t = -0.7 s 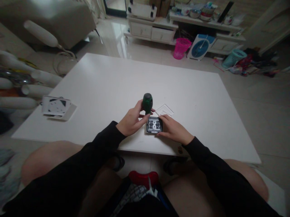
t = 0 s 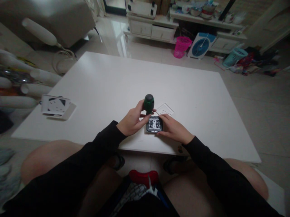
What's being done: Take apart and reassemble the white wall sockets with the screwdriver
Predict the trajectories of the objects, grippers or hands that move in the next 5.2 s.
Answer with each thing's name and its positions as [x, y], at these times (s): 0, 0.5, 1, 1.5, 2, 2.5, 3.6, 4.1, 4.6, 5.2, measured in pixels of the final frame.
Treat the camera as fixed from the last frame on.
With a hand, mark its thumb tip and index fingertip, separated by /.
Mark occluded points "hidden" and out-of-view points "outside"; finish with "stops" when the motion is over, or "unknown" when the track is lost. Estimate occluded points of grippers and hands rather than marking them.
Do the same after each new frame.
green and black screwdriver: [149, 106] [149, 107] [150, 107] [150, 106] [149, 106] [149, 108] [147, 106] [146, 108] [151, 108] [154, 110]
left hand: [151, 116]/[154, 101] [154, 116]/[154, 112] [152, 117]/[157, 104] [154, 114]/[155, 100] [155, 115]/[156, 106] [153, 117]/[155, 111] [150, 115]/[154, 98] [153, 116]/[153, 103] [149, 116]/[157, 98] [155, 118]/[155, 106]

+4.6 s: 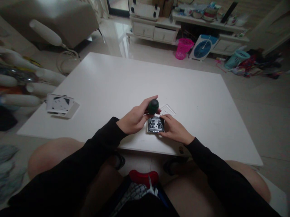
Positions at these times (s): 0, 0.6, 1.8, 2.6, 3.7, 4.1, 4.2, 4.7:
left hand: [151, 116]/[159, 99] [156, 118]/[157, 106] [155, 114]/[157, 100] [156, 115]/[158, 102] [154, 115]/[158, 103] [156, 116]/[160, 105] [154, 116]/[159, 104] [158, 117]/[157, 107]

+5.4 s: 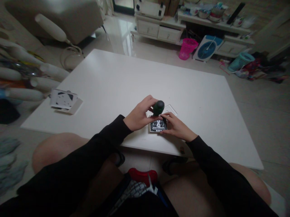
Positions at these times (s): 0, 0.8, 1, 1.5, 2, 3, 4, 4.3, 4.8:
green and black screwdriver: [158, 110] [159, 107] [157, 105] [159, 106] [157, 110] [153, 104] [156, 108] [157, 106] [155, 108]
left hand: [163, 117]/[163, 107] [161, 116]/[162, 104] [157, 114]/[163, 103] [159, 115]/[160, 101] [162, 118]/[158, 106] [156, 112]/[159, 101] [162, 115]/[163, 107] [159, 114]/[161, 108] [161, 115]/[162, 105]

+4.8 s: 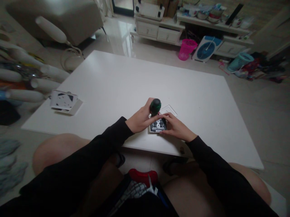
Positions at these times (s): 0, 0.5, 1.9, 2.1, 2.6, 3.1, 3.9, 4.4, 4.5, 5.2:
green and black screwdriver: [155, 108] [158, 110] [147, 107] [144, 104] [145, 104] [146, 105] [145, 104] [146, 104] [146, 104] [143, 102]
left hand: [161, 115]/[162, 105] [160, 118]/[162, 108] [152, 113]/[150, 106] [151, 109]/[147, 101] [152, 109]/[143, 99] [151, 109]/[142, 99] [150, 109]/[142, 97] [150, 109]/[142, 97] [150, 108]/[142, 97] [148, 107]/[140, 92]
right hand: [160, 132]/[157, 116] [160, 133]/[157, 116] [160, 134]/[158, 116] [159, 134]/[158, 116] [161, 122]/[161, 114] [163, 121]/[163, 120] [163, 121]/[163, 121] [163, 121]/[163, 122] [163, 121]/[163, 122] [163, 133]/[162, 118]

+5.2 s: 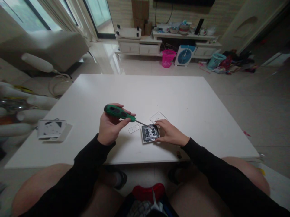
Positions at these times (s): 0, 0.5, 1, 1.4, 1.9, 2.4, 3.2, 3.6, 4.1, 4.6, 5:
green and black screwdriver: [127, 116] [129, 118] [132, 120] [133, 120] [133, 120] [134, 120] [144, 115] [146, 117] [150, 116] [149, 118] [148, 116]
white wall socket with black back: [150, 133] [145, 134] stops
left hand: [132, 120]/[122, 108] [136, 122]/[127, 111] [140, 125]/[131, 113] [140, 125]/[132, 114] [141, 124]/[133, 113] [141, 125]/[135, 114] [149, 124]/[149, 109] [154, 124]/[150, 109] [153, 124]/[152, 111] [155, 125]/[155, 113] [152, 125]/[153, 112]
right hand: [156, 141]/[152, 126] [150, 142]/[148, 126] [150, 142]/[147, 126] stops

